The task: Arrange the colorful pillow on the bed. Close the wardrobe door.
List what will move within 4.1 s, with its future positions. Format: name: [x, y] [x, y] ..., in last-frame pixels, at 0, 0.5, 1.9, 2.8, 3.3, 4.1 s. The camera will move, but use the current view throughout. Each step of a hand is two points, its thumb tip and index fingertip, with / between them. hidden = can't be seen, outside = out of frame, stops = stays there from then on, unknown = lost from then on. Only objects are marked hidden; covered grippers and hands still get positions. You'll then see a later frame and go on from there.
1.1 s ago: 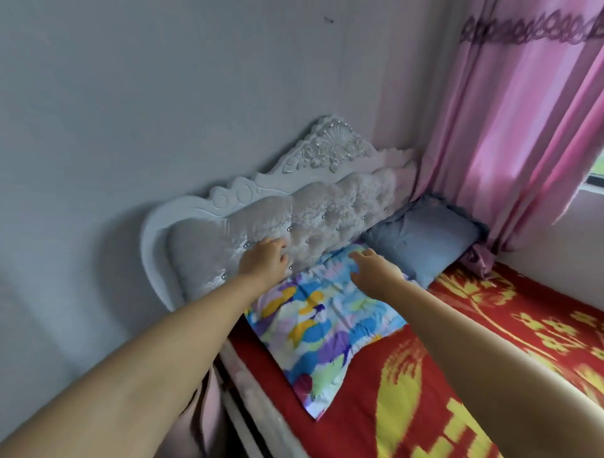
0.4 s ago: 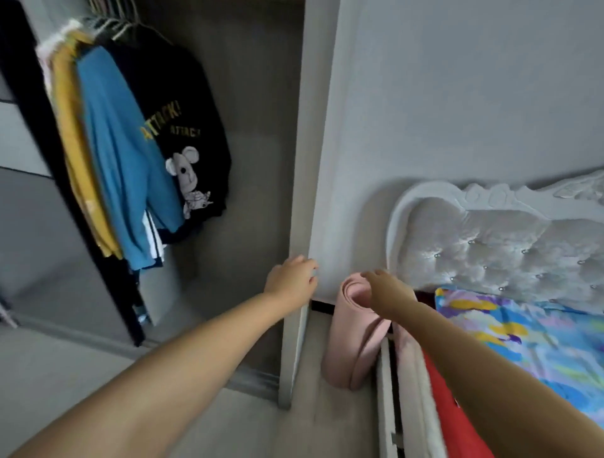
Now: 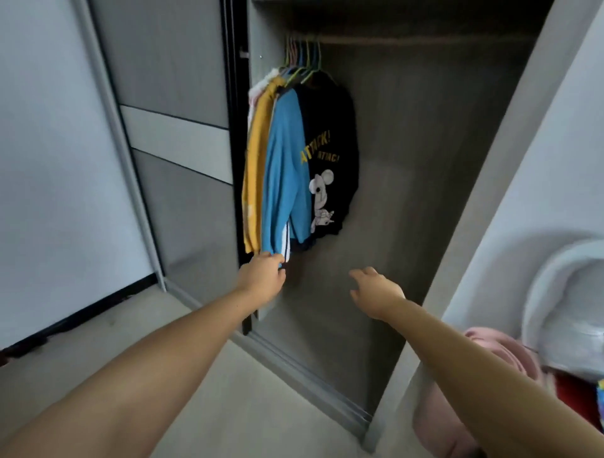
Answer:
gray sliding wardrobe door with white stripe: [181, 146] [181, 146] [178, 129] [251, 133] [294, 126] [322, 121]
left hand: [281, 270]/[282, 262] [195, 208]/[198, 202] [235, 141]/[244, 131] [293, 173]/[312, 142] [331, 173]/[356, 137] [370, 178]/[403, 144]
right hand: [352, 288]/[351, 270] [252, 228]/[254, 219] [244, 161]/[256, 157] [334, 172]/[358, 151] [351, 177]/[389, 183] [382, 178]/[426, 181]

